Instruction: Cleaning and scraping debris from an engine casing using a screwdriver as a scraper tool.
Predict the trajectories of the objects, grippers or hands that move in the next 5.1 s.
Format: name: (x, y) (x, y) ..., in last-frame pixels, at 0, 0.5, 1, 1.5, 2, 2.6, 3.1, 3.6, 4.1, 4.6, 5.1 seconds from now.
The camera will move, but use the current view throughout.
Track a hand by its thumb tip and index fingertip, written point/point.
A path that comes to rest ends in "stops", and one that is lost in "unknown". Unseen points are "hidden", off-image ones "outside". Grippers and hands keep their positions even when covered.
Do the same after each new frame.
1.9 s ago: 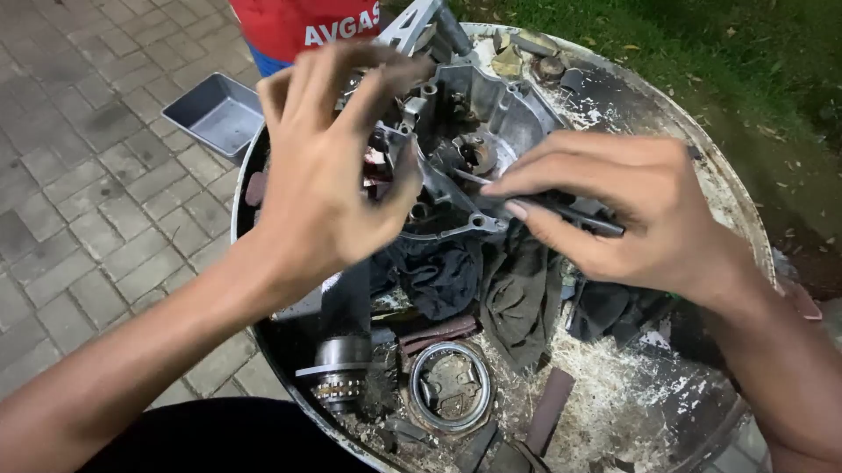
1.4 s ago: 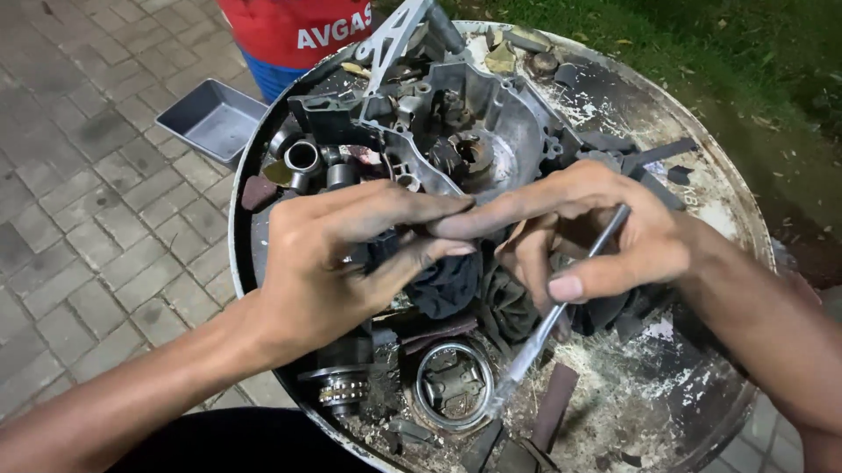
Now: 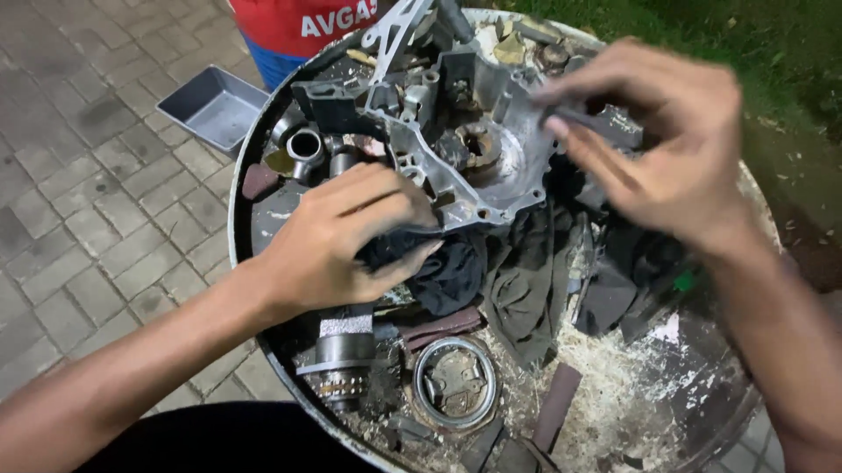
grey metal engine casing: (441, 151) (437, 149) (448, 149) (465, 145) (460, 149) (460, 149) (460, 149) (456, 155) (465, 156) (501, 96) (478, 122)
thin metal scraper rod: (568, 118) (530, 120) (545, 109) (529, 129) (510, 208) stops
black-handled screwdriver: hidden hidden hidden hidden hidden (626, 210) (609, 118) (606, 105) (639, 221) (624, 184) (619, 167)
left hand: (432, 248)/(432, 231) (436, 249)/(428, 224) (445, 222)/(493, 198) (497, 196)/(491, 205) (488, 214)/(493, 186) (427, 180)/(468, 159) (412, 84)/(357, 18) (378, 63)/(358, 98) (357, 66)/(353, 92) (519, 225)/(516, 190) (491, 233)/(500, 198)
right hand: (558, 120)/(551, 95) (526, 134)/(524, 106) (521, 139)/(529, 114) (525, 162)/(530, 142) (635, 172)/(624, 176) (658, 250)/(615, 239) (596, 139)/(576, 94) (598, 111)/(627, 56) (606, 241)/(646, 210) (573, 214)/(600, 165) (613, 199)/(617, 151)

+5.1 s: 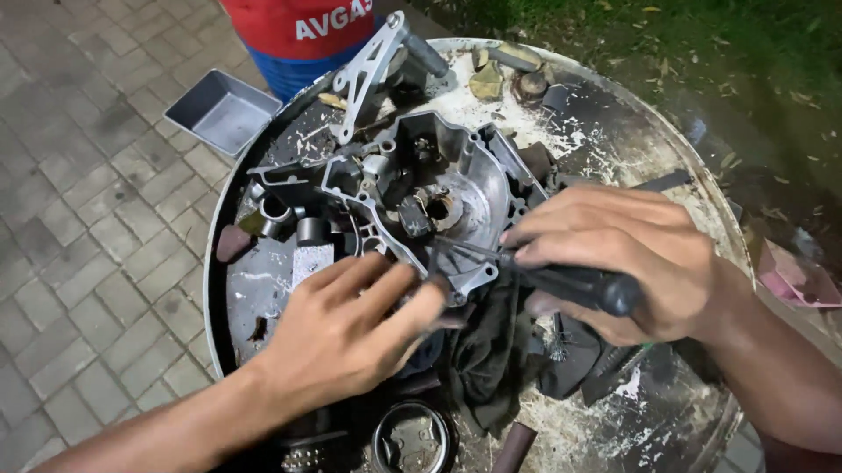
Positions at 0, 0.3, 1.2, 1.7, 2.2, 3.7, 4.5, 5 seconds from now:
grey metal engine casing: (414, 213) (418, 221) (410, 304) (398, 315) (398, 315) (398, 315) (398, 315) (402, 323)
thin metal scraper rod: (433, 267) (420, 271) (394, 409) (366, 193) (362, 278) (326, 196) (317, 257) (327, 305)
black-handled screwdriver: (539, 273) (558, 302) (578, 414) (499, 428) (478, 410) (478, 419) (488, 170) (498, 213)
left hand: (431, 316)/(432, 293) (426, 287)/(391, 277) (363, 467)/(329, 466) (357, 196)/(354, 205) (346, 287)/(349, 274) (304, 178)/(307, 170) (301, 217)/(294, 203) (338, 247)/(326, 253)
right hand: (534, 302)/(537, 259) (546, 328)/(551, 292) (601, 452)/(592, 429) outside/(478, 440) outside/(455, 410) outside (443, 241)/(474, 141) (501, 220)/(474, 207)

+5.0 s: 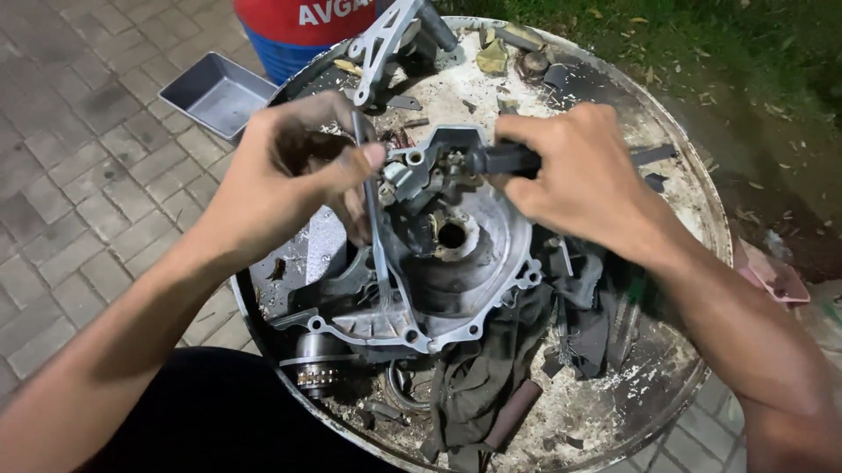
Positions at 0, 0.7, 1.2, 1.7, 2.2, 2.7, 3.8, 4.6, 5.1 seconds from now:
grey metal engine casing: (428, 250) (484, 133) (467, 138) (447, 165) (447, 167) (441, 164) (447, 175) stops
thin metal scraper rod: (372, 210) (378, 257) (421, 291) stops
black-handled screwdriver: (513, 160) (624, 107) (594, 125) (581, 153) (576, 288) (527, 247) (553, 246) (538, 241) (567, 247)
left hand: (385, 158)/(371, 167) (406, 234)/(394, 230) (442, 200)/(365, 107) (439, 189)/(372, 199) (439, 198)/(382, 165) (453, 224)/(368, 155) (444, 249)/(387, 194) (450, 250)/(387, 184) (450, 251)/(386, 205)
right hand: (516, 166)/(491, 156) (598, 140)/(620, 87) (560, 110)/(595, 117) (547, 140)/(572, 142) (644, 429)/(621, 397) (543, 352)/(529, 309) (566, 338)/(557, 316) (562, 341)/(548, 314) (567, 367)/(548, 323)

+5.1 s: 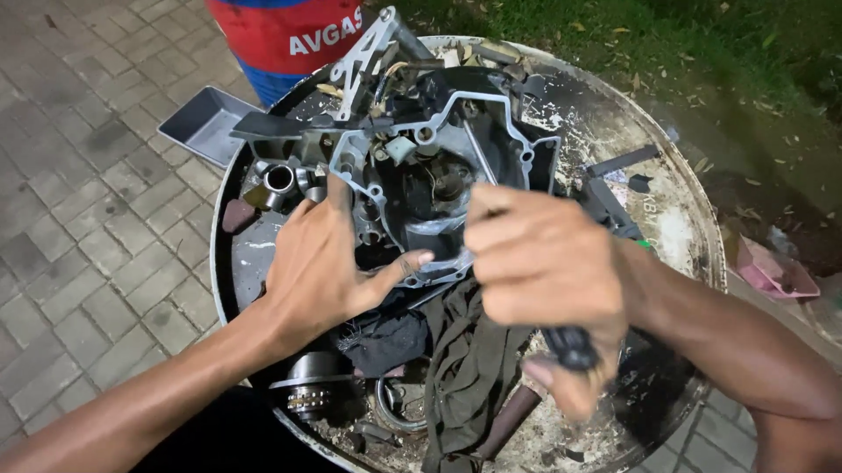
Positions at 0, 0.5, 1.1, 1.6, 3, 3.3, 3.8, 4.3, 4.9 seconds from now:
grey metal engine casing: (421, 184) (432, 161) (394, 171) (421, 182) (420, 177) (426, 180) (422, 173) (420, 169) (427, 179)
black-handled screwdriver: (526, 250) (454, 263) (528, 230) (602, 132) (633, 224) (484, 312) (402, 261) (438, 228) (424, 263)
left hand: (424, 263)/(362, 221) (400, 270)/(356, 201) (422, 264)/(344, 226) (425, 258)/(342, 157) (422, 250)/(354, 199) (416, 256)/(355, 249) (413, 262)/(360, 204) (415, 264)/(356, 193) (414, 258)/(357, 189)
right hand: (528, 373)/(516, 329) (420, 369)/(424, 319) (496, 287)/(516, 265) (553, 206)/(570, 128) (619, 243)/(632, 217) (461, 325)/(488, 304) (400, 286)/(401, 239) (459, 264)/(460, 226) (419, 284)/(396, 225)

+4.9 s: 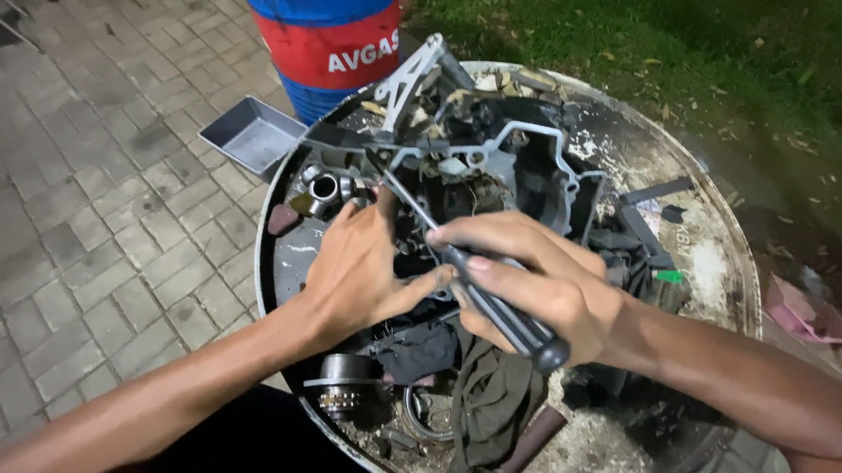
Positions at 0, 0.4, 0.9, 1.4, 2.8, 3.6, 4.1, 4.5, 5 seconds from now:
grey metal engine casing: (471, 194) (471, 196) (473, 193) (471, 198) (470, 208) (478, 208) (462, 199) (475, 209) (482, 211)
black-handled screwdriver: (471, 273) (472, 272) (465, 274) (479, 277) (467, 326) (463, 324) (494, 279) (435, 321) (442, 327)
left hand: (455, 269)/(402, 199) (458, 275)/(405, 213) (458, 272)/(406, 212) (456, 276)/(410, 200) (445, 278)/(403, 201) (451, 282)/(400, 215) (456, 280)/(404, 213) (438, 267)/(414, 200) (443, 275)/(412, 217)
right hand: (464, 293)/(448, 235) (455, 294)/(472, 254) (461, 272)/(450, 239) (488, 283)/(459, 244) (454, 299)/(456, 266) (437, 335)/(464, 326) (482, 294)/(469, 259) (405, 336)/(425, 323) (426, 339)/(435, 331)

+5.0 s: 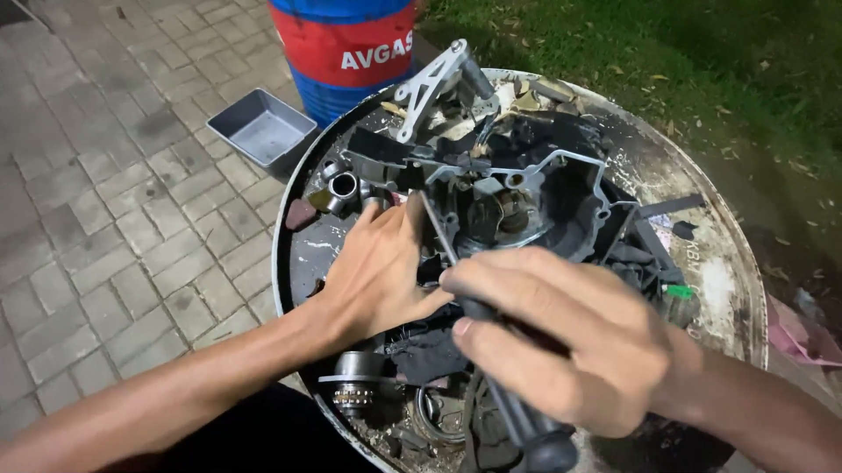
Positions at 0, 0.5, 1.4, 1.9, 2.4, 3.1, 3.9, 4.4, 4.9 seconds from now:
grey metal engine casing: (507, 217) (503, 216) (505, 214) (508, 211) (506, 205) (508, 205) (478, 213) (514, 177) (469, 228)
black-handled screwdriver: (484, 328) (473, 341) (457, 320) (469, 314) (495, 294) (490, 302) (448, 219) (423, 261) (471, 197)
left hand: (465, 277)/(436, 219) (468, 288)/(429, 231) (452, 279)/(435, 183) (470, 278)/(439, 209) (471, 275)/(432, 237) (475, 279)/(440, 211) (470, 270)/(431, 248) (464, 260)/(440, 254) (480, 270)/(425, 175)
right hand: (466, 339)/(479, 332) (466, 384)/(464, 370) (430, 317)/(462, 325) (438, 304)/(478, 303) (475, 292)/(467, 267) (497, 290)/(466, 258) (494, 274)/(429, 173) (379, 257)/(416, 228) (442, 222)/(501, 154)

